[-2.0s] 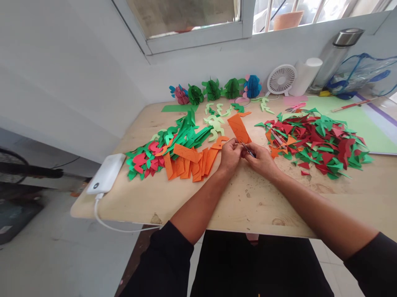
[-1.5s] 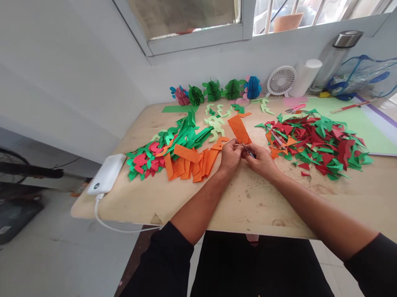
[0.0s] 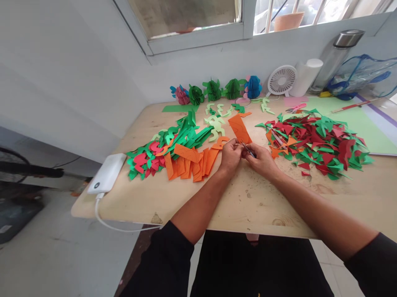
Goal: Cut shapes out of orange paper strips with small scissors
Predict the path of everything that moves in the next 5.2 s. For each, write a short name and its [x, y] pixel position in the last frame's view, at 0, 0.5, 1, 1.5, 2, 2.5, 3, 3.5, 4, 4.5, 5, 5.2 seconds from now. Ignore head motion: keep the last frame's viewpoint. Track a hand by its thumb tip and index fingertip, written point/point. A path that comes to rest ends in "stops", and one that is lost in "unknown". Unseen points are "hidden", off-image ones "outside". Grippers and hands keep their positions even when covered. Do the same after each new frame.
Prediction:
small scissors: [247, 149] [247, 149] [248, 149] [248, 149] [248, 149] [248, 149] [249, 149] [250, 148] [248, 144] [247, 142] [255, 139] [258, 139]
right hand: [245, 155]/[242, 155] [245, 155]/[241, 154] [245, 155]/[243, 156] [244, 155]/[243, 155] [245, 155]/[242, 155] [245, 155]/[242, 155] [244, 154]/[243, 155] [245, 151]/[245, 155] [246, 146]/[246, 155] [244, 148]/[243, 155] [249, 141]/[249, 146] [250, 141]/[251, 146]

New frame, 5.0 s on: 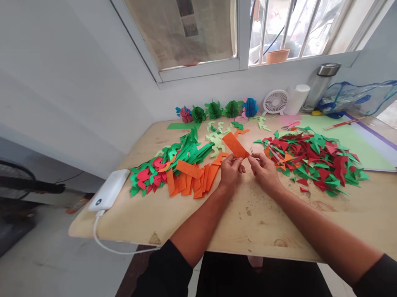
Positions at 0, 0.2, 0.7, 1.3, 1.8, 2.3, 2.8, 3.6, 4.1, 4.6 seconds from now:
left hand: [244, 158]/[243, 160] [246, 159]/[245, 162] [247, 160]/[246, 164] [250, 161]/[250, 164] [248, 159]/[244, 166] [243, 157]/[241, 161] [242, 156]/[242, 158] [241, 155]/[239, 160] [243, 157]/[242, 161] [244, 158]/[243, 162]

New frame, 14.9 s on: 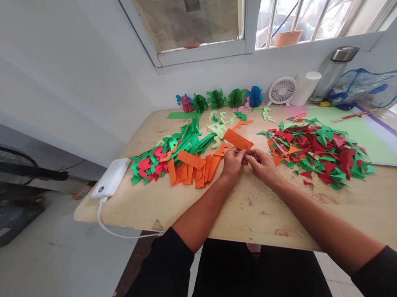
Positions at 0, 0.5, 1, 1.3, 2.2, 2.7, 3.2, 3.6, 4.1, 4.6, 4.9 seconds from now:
small scissors: [249, 151] [249, 150] [248, 149] [251, 147] [255, 150] [255, 151] [256, 150] stops

